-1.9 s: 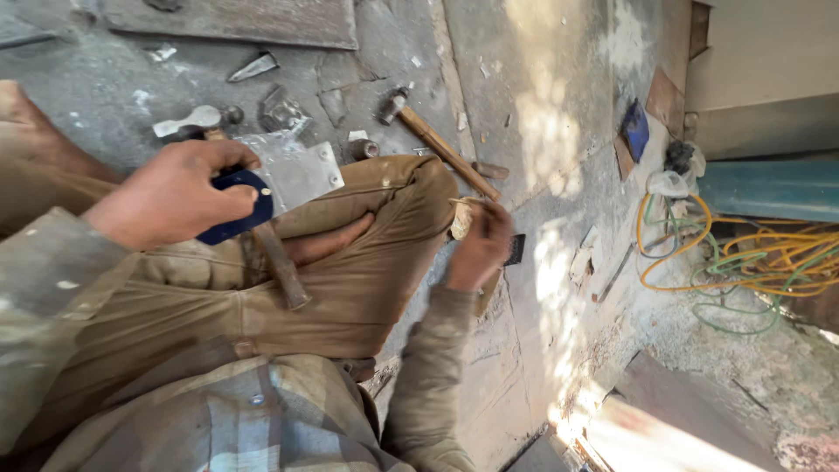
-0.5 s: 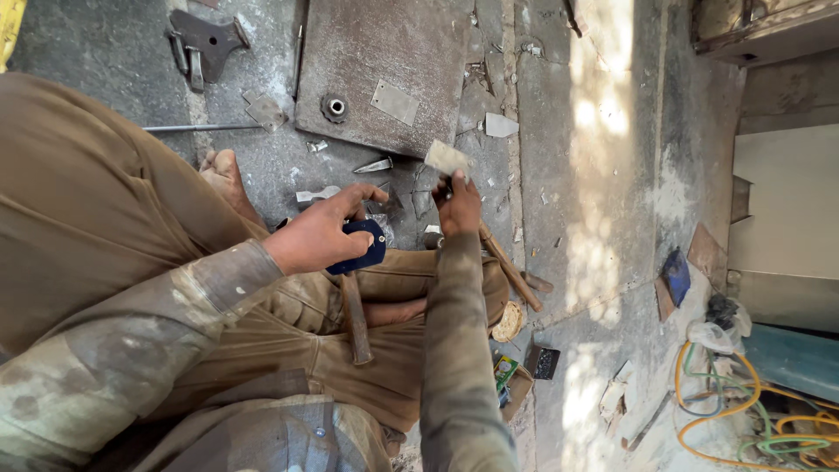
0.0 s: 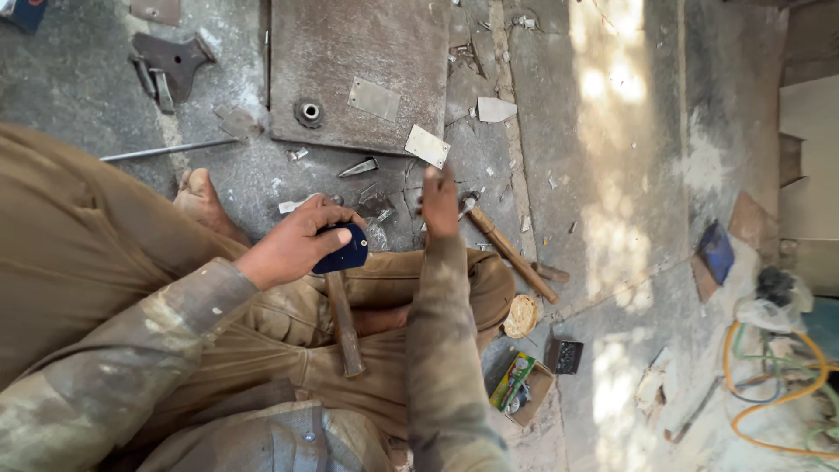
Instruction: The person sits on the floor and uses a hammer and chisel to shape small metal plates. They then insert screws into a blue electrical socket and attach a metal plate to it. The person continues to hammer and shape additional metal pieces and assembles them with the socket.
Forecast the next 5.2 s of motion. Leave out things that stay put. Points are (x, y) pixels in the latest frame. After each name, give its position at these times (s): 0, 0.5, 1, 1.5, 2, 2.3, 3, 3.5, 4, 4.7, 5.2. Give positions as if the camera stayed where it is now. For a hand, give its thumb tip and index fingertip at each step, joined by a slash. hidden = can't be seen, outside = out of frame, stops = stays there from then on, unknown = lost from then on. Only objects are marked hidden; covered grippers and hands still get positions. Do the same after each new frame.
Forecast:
dark blue socket casing: (341, 249) (372, 255) (381, 266) (463, 295) (426, 288) (418, 281) (415, 277) (414, 278) (412, 277) (408, 279) (394, 281)
small rectangular metal plate with holes: (374, 98) (394, 90) (410, 124) (387, 299) (360, 292) hidden hidden hidden hidden hidden (332, 297)
left hand: (348, 235)/(360, 221) (391, 103)/(393, 70) (401, 126)/(402, 106) (393, 286)/(414, 268) (382, 281)/(395, 265) (387, 274)/(392, 265) (385, 267)/(387, 258) (384, 268)/(388, 259) (384, 267)/(386, 260) (379, 271)/(380, 263) (368, 268)/(356, 270)
right hand: (427, 173)/(435, 167) (374, 269)/(369, 243) (378, 285)/(382, 250) (478, 298)/(492, 256) (442, 287)/(445, 254) (433, 280)/(436, 250) (430, 277)/(431, 247) (429, 276)/(429, 246) (428, 275)/(428, 246) (423, 276)/(427, 243) (545, 339)/(555, 337)

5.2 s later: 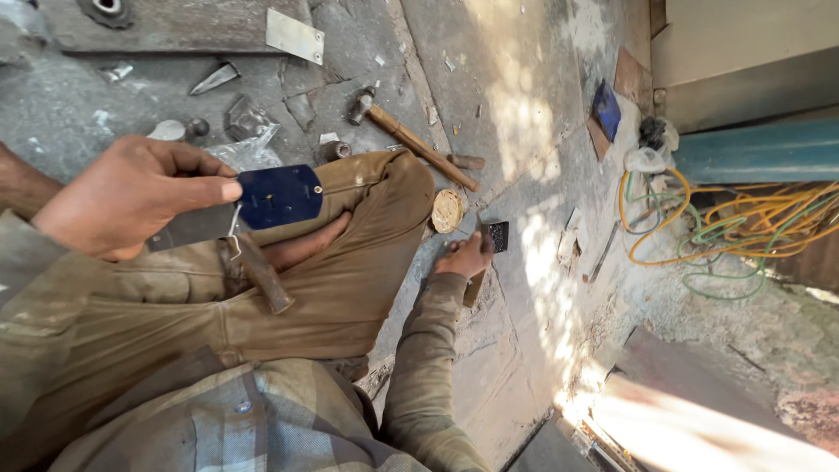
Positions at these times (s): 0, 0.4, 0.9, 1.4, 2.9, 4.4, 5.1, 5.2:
dark blue socket casing: (278, 197) (275, 199) (280, 200) (290, 205) (281, 197) (283, 187) (50, 143) (50, 143)
small rectangular metal plate with holes: (194, 228) (196, 226) (199, 227) (206, 234) hidden hidden outside outside
left hand: (235, 184)/(226, 194) (232, 188)/(232, 192) (237, 189)/(234, 194) (243, 200)/(241, 199) (245, 207)/(247, 201) (225, 179)/(225, 165) outside outside
right hand: (472, 232)/(482, 227) (470, 233)/(474, 231) (476, 223)/(478, 222) (402, 213)/(405, 204) (256, 222)/(248, 213) (311, 180)/(278, 146) (77, 95)/(82, 45) (74, 77)/(86, 34)

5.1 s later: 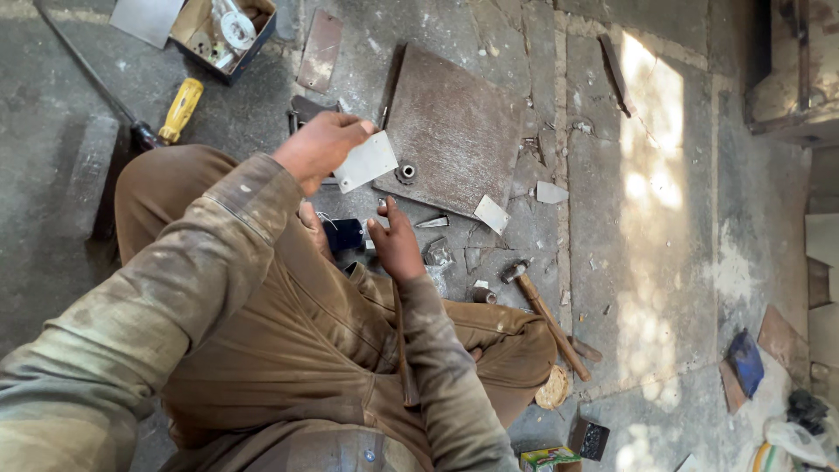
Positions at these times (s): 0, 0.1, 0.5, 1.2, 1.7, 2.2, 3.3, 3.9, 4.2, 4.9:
small rectangular metal plate with holes: (366, 161) (381, 159) (471, 241) (491, 254) (484, 242) (432, 206) (428, 188) (429, 190) (437, 212) (437, 212)
ball-peen hammer with dark wooden handle: (402, 334) (402, 334) (402, 334) (402, 334) (402, 334) (402, 334) (402, 334) (402, 334) (420, 328) (810, 366)
long thin steel punch: (340, 225) (340, 225) (340, 225) (336, 171) (389, 176) (423, 130) (420, 144) (446, 144) (485, 170) (475, 189)
left hand: (372, 126)/(376, 133) (382, 144)/(390, 143) (459, 229)/(463, 219) (368, 175)/(365, 170) (399, 200)/(408, 173) (413, 92)/(415, 93) (405, 119)/(404, 122) (433, 142)/(427, 137) (463, 179)/(459, 172) (466, 193)/(454, 183)
right hand: (369, 223)/(382, 199) (383, 219)/(393, 198) (452, 248)/(461, 231) (458, 262)/(483, 248) (457, 254)/(480, 239) (422, 227)/(441, 200) (410, 214)/(426, 185) (412, 224)/(433, 190) (401, 325)/(412, 300) (603, 311)/(642, 273)

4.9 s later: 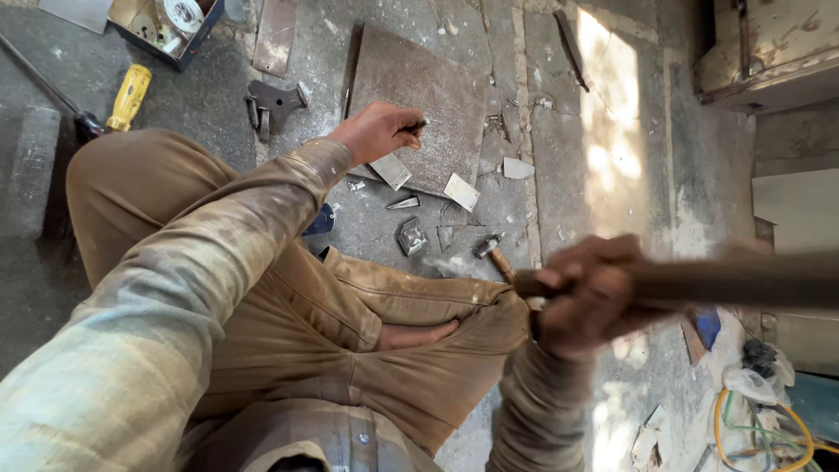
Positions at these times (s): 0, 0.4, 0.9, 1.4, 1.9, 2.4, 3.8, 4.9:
small rectangular metal plate with holes: (461, 191) (461, 191) (461, 191) (461, 191) (461, 191) (461, 191) (461, 191) (388, 166)
small rectangular metal plate with holes: (389, 169) (389, 169) (389, 169) (378, 132) (369, 99) (363, 98) (322, 40) (325, 54)
ball-peen hammer with dark wooden handle: (734, 283) (660, 203) (480, 178) (406, 285) (383, 297) (415, 222) (372, 321) (372, 321)
long thin steel punch: (410, 128) (408, 131) (405, 129) (428, 36) hidden hidden hidden (361, 100)
left hand: (421, 143)/(409, 133) (416, 144)/(406, 134) (416, 143)/(406, 135) (425, 53)/(424, 60) (363, 95)/(354, 71) (363, 106)/(334, 80) (317, 24)/(309, 21) (369, 94)/(363, 86)
right hand: (552, 252)/(590, 209) (540, 235)/(593, 191) (468, 233)/(508, 180) (391, 303)/(422, 264) (372, 309)/(396, 273) (402, 250)/(432, 208) (424, 273)/(429, 267) (389, 191)/(405, 162)

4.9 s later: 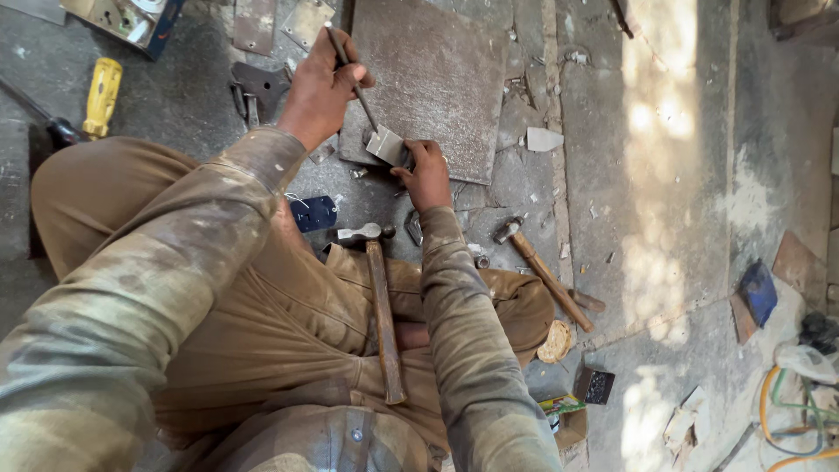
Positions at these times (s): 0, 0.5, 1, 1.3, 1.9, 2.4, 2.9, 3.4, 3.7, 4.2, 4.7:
small rectangular metal plate with holes: (388, 147) (389, 145) (387, 145) (394, 158) (394, 158) (394, 158) (399, 76) (364, 68) (359, 72) (361, 83) (361, 82)
ball-peen hammer with dark wooden handle: (383, 308) (383, 308) (383, 308) (382, 310) (796, 335) (627, 195) (419, 294) (398, 301) (396, 301) (411, 244) (392, 108)
long thin steel punch: (351, 76) (350, 79) (371, 81) (423, 102) (418, 111) (412, 112) (411, 26) (357, 139) (334, 187) stops
left hand: (358, 68)/(350, 59) (359, 71)/(352, 61) (385, 81)/(379, 75) (433, 107)/(433, 108) (418, 120)/(427, 110) (416, 123)/(421, 117) (416, 17)/(421, 17) (347, 114)/(343, 121) (336, 103)/(326, 89) (358, 103)/(330, 77) (354, 86)/(334, 76)
right hand: (392, 173)/(407, 142) (392, 171)/(406, 139) (393, 173)/(410, 142) (381, 295)/(391, 270) (555, 260)/(572, 218) (485, 230)/(517, 178) (408, 312)/(437, 270) (390, 308)/(405, 274) (389, 311)/(404, 275) (401, 267)/(431, 221) (385, 151)/(408, 104)

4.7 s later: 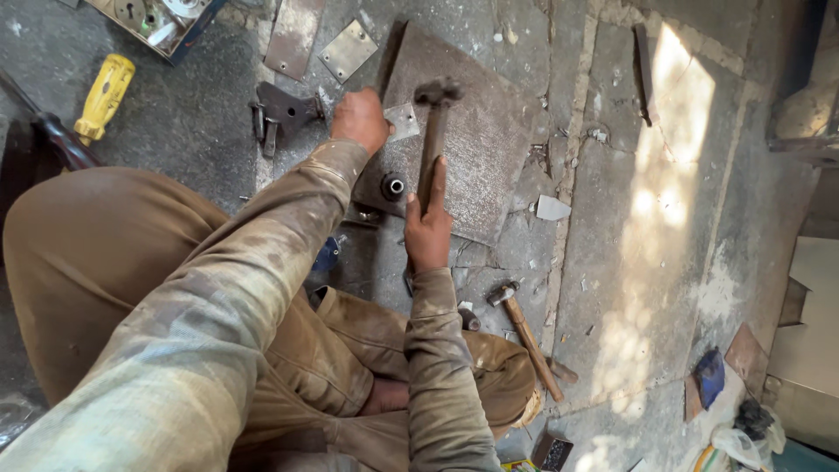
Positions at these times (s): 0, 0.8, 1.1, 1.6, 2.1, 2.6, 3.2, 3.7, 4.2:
small rectangular metal plate with holes: (400, 123) (371, 52) stops
ball-peen hammer with dark wooden handle: (430, 164) (380, 375) (385, 391) (388, 385) (388, 385) (388, 385) (388, 385) (388, 385) (411, 386)
long rusty metal strip: (294, 35) (294, 35) (294, 35) (464, 163) (477, 167) stops
small chunky steel block: (422, 273) (422, 273) (422, 273) (422, 273) (422, 273) (422, 273) (422, 273) (422, 273) (448, 219)
small irregular metal scrap: hidden (331, 170) (331, 170) (356, 166) (381, 162) (408, 158) (373, 44) stops
left hand: (391, 123)/(373, 109) (301, 19)/outside (297, 59)/(270, 22) (435, 157)/(427, 146) (349, 186)/(333, 147) (399, 163)/(382, 136) (440, 160)/(425, 152) (445, 195)/(437, 191) (444, 251)/(445, 210)
right hand: (411, 199)/(445, 161) (380, 379)/(391, 340) (394, 380)/(399, 349) (422, 350)/(415, 328) (417, 348)/(411, 325) (416, 365)/(410, 338) (417, 347)/(409, 326) (403, 348)/(399, 325) (398, 393)/(439, 352)

